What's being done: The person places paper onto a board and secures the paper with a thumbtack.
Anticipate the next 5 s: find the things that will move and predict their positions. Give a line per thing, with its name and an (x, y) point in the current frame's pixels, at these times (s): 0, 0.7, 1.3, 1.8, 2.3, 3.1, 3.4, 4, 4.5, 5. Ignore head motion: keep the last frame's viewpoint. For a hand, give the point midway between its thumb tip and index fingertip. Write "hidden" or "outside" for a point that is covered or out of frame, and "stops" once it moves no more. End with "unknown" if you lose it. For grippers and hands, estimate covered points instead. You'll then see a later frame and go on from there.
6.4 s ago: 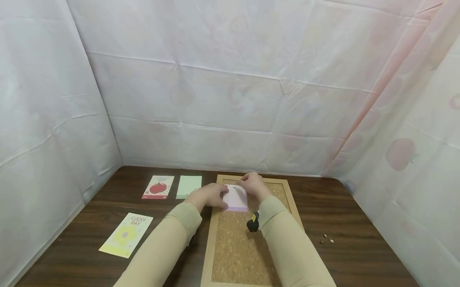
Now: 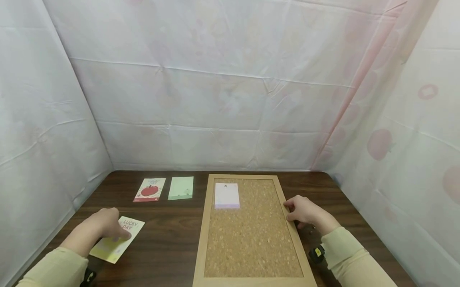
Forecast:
yellow Lucky Day card: (118, 239) (118, 240) (119, 238) (120, 234) (123, 226) (128, 213) (134, 206) (150, 193) (166, 187) (179, 184)
left hand: (120, 236) (120, 233) (121, 233) (115, 226) unknown

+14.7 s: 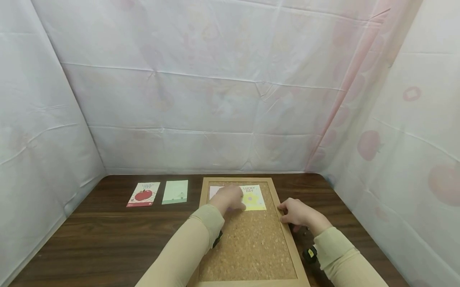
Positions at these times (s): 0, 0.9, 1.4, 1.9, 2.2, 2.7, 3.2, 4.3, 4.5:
small metal thumbtack: hidden (308, 227) (308, 227) (308, 227) (308, 227) (308, 227) (307, 227) (305, 224) (303, 217)
right hand: (279, 216) (288, 198) (305, 202) (314, 210) (313, 220) (310, 229) (311, 230) (308, 226) (305, 220)

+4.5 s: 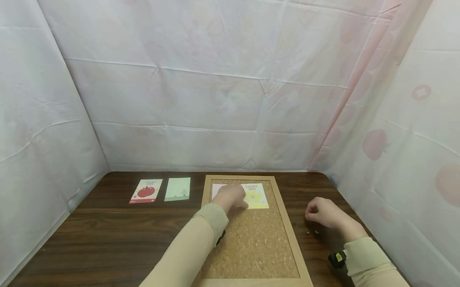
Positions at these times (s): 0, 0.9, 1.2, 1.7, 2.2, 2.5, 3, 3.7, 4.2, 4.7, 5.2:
small metal thumbtack: (306, 217) (292, 182) (285, 172) (274, 166) (265, 167) (262, 172) (256, 181) (252, 186) stops
right hand: (308, 219) (293, 184) (285, 175) (275, 168) (266, 169) (263, 174) (255, 182) (255, 188) stops

